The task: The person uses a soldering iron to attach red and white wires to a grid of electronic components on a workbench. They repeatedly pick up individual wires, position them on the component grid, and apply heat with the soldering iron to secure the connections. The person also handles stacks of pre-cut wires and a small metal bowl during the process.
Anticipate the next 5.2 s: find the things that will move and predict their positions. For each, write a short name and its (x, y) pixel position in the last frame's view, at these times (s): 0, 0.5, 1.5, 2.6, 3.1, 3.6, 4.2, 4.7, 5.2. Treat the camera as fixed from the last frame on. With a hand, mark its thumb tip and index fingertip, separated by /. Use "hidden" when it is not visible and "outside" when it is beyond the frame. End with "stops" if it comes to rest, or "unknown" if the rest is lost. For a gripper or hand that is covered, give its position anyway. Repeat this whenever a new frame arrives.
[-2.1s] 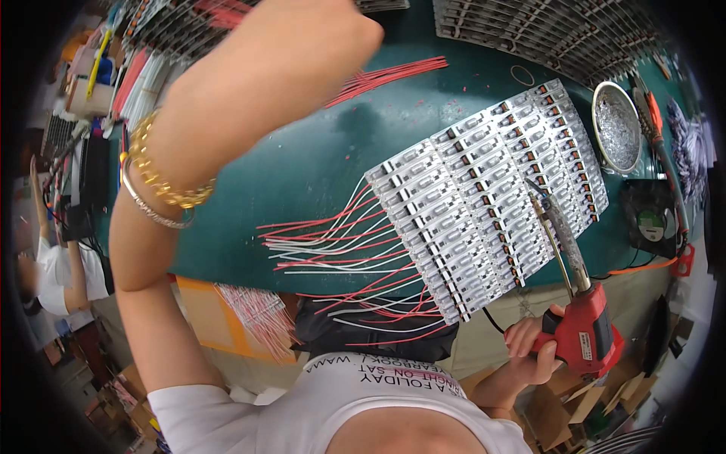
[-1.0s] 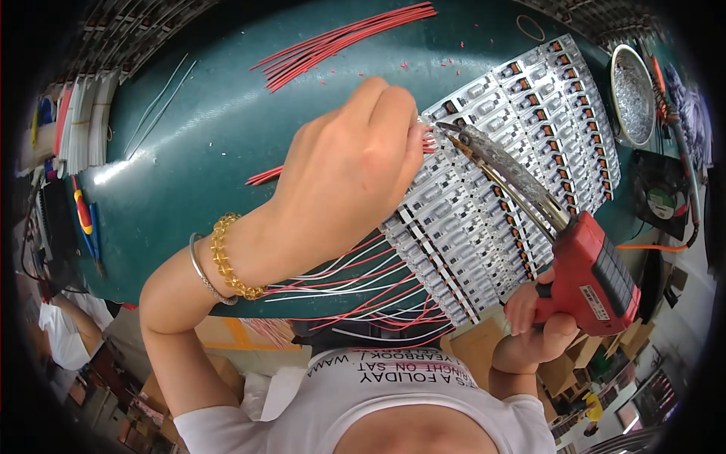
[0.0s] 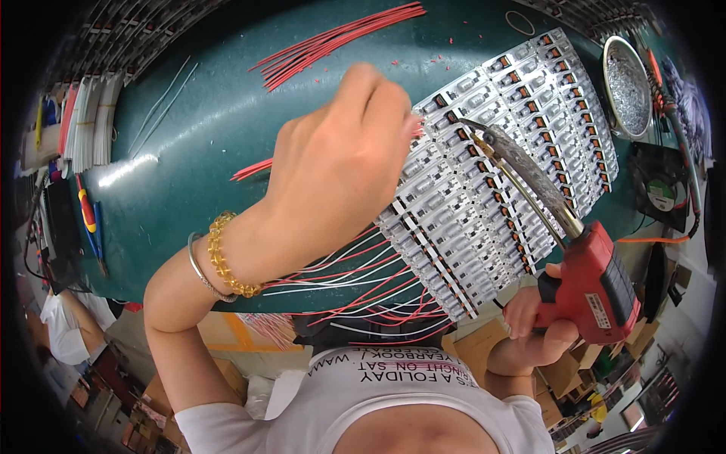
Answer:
red soldering gun: (585, 250) (566, 247) (573, 270) (574, 274) (576, 278) (560, 282) (573, 281) (575, 278) (570, 291)
small bunch of red wires: (329, 151) (340, 157) (351, 172) (354, 167) (363, 184) (359, 186) (374, 184) (374, 176) (372, 196)
left hand: (400, 128)/(391, 121) (412, 141)/(408, 139) (417, 157)/(413, 157) (413, 150)/(413, 148) (426, 171)/(425, 169) (423, 170)/(423, 172) (432, 161)/(438, 155) (416, 172)/(429, 170) (433, 186)/(432, 192)
right hand: (573, 332)/(549, 256) (558, 327)/(534, 274) (560, 348)/(543, 270) (555, 348)/(543, 273) (559, 353)/(541, 280) (544, 354)/(533, 292) (556, 353)/(542, 277) (557, 346)/(540, 278) (548, 359)/(538, 289)

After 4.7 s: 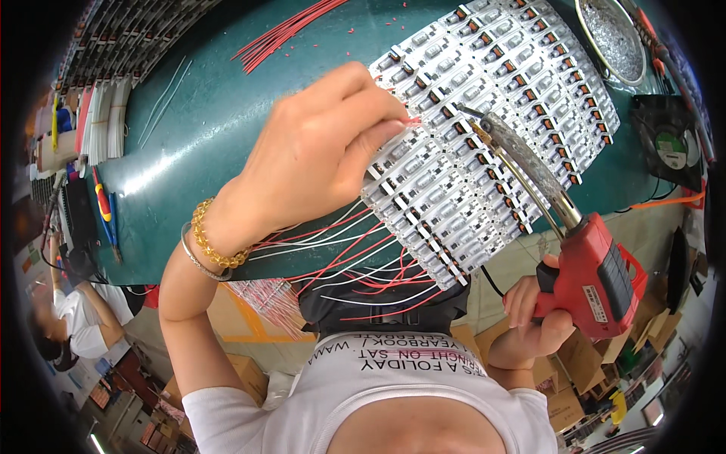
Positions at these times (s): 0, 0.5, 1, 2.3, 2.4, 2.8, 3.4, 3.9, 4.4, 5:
red soldering gun: (584, 238) (581, 255) (558, 258) (583, 268) (578, 269) (562, 266) (566, 263) (563, 268) (569, 267) (576, 266)
small bunch of red wires: (340, 131) (345, 154) (347, 162) (361, 172) (364, 173) (363, 174) (357, 177) (356, 178) (355, 180) (349, 183)
left hand: (384, 124)/(396, 120) (409, 141)/(405, 144) (410, 142)/(407, 148) (423, 152)/(424, 149) (419, 152)/(419, 151) stops
right hand: (568, 320)/(547, 244) (559, 337)/(546, 257) (527, 333)/(537, 274) (560, 348)/(549, 266) (561, 348)/(548, 267) (539, 342)/(536, 278) (546, 342)/(539, 267) (540, 343)/(532, 279) (547, 345)/(536, 267) (557, 345)/(545, 266)

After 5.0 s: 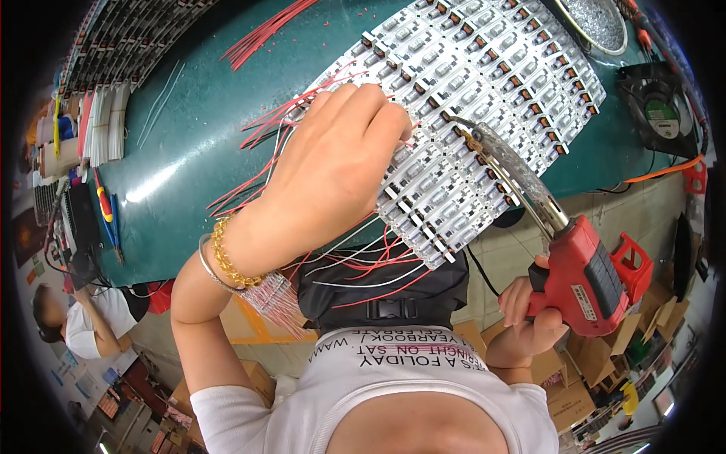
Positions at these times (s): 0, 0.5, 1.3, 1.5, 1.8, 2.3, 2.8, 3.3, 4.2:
red soldering gun: (574, 241) (568, 254) (574, 249) (585, 244) (573, 237) (576, 242) (579, 272) (561, 275) (556, 264)
small bunch of red wires: (334, 161) (351, 170) (347, 169) (334, 130) stops
small bunch of red wires: (269, 30) (269, 30) (281, 13) (284, 9) (287, 5) (279, 15) (388, 190) (391, 188) (395, 185)
left hand: (381, 142)/(396, 132) (407, 144)/(413, 141) (406, 139)/(407, 136) (340, 29)/(336, 10) (312, 3)/outside (291, 17)/(289, 16) (398, 176)/(397, 173) unknown
right hand: (559, 324)/(542, 245) (555, 330)/(539, 259) (554, 331)/(542, 251) (563, 322)/(548, 248) (557, 312)/(542, 244) (561, 313)/(547, 250) (562, 350)/(548, 269) (528, 352)/(529, 284) (534, 337)/(531, 265)

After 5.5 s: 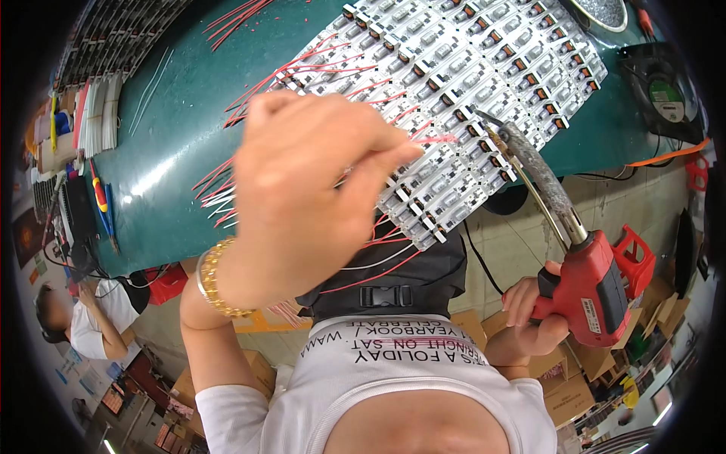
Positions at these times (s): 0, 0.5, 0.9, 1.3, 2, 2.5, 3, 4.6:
red soldering gun: (588, 255) (570, 261) (579, 270) (578, 266) (563, 276) (581, 273) (588, 255) (576, 296)
small bunch of red wires: (369, 159) (394, 179) (394, 179) (394, 179) (390, 189) (384, 188) (386, 154) (386, 154)
small bunch of red wires: (237, 18) (237, 18) (237, 18) (237, 18) (237, 18) (237, 18) outside (403, 204)
left hand: (387, 143)/(379, 147) (413, 153)/(408, 164) unknown
right hand: (564, 334)/(549, 251) (546, 340)/(539, 267) (545, 343)/(540, 264) (554, 340)/(546, 258) (536, 345)/(534, 284) (557, 344)/(547, 265) (564, 323)/(554, 256) (541, 364)/(537, 287)

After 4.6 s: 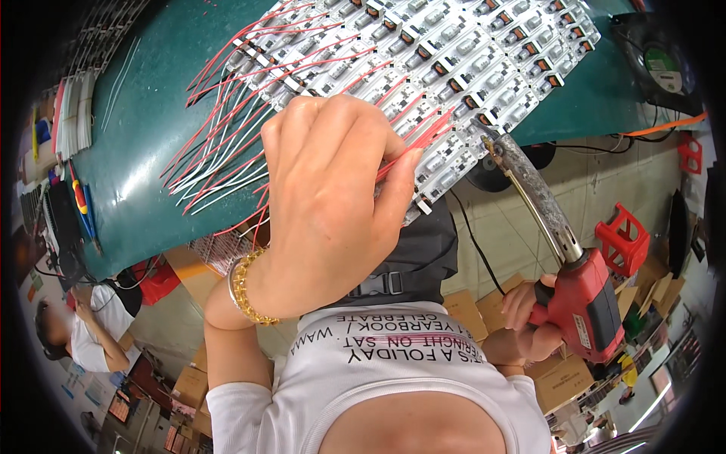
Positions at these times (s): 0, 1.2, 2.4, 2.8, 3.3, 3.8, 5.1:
red soldering gun: (581, 274) (568, 282) (565, 282) (575, 285) (573, 284) (576, 287) (596, 247)
small bunch of red wires: (383, 171) (400, 194) (417, 209) (418, 210) (419, 211) (418, 211) (149, 31)
left hand: (392, 154)/(388, 156) (423, 169)/(418, 176) (429, 182)/(429, 193) unknown
right hand: (546, 349)/(537, 265) (546, 350)/(539, 283) (544, 347)/(536, 282) (551, 350)/(546, 272) (548, 343)/(540, 281) (549, 349)/(545, 275) (572, 316)/(561, 241)

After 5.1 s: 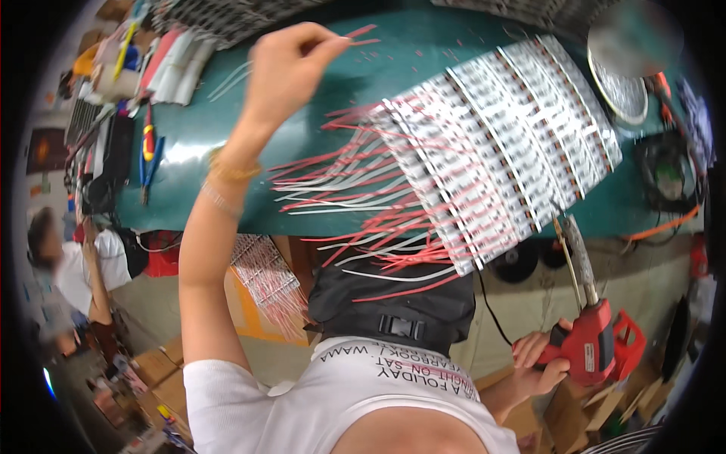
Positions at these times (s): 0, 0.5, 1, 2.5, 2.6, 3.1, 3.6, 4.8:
red soldering gun: (592, 319) (604, 293) (610, 280) (609, 231) (657, 203) (676, 197) (676, 207) hidden
small bunch of red wires: (321, 47) (357, 50) stops
thick bundle of white wires: (171, 64) (171, 64) (171, 55) (510, 265) (486, 278) (255, 49) (292, 73) (275, 89)
thick bundle of red wires: (158, 60) (158, 60) (158, 60) (158, 60) (158, 60) (158, 60) (158, 60) (131, 61)
left hand: (346, 45)/(337, 44) (243, 50)/(240, 43) (175, 64)/(166, 70) (474, 343)/(510, 296) (430, 348)/(473, 303) (235, 81)/(236, 51) (236, 82)/(224, 57) (133, 60)/(134, 67)
right hand: (566, 371)/(566, 314) (581, 343)/(581, 298) (583, 332)/(588, 284) (552, 245)/(564, 235) (600, 217)/(616, 210) (629, 218)/(655, 206) (631, 220)/(653, 209) (690, 126)/(689, 131)

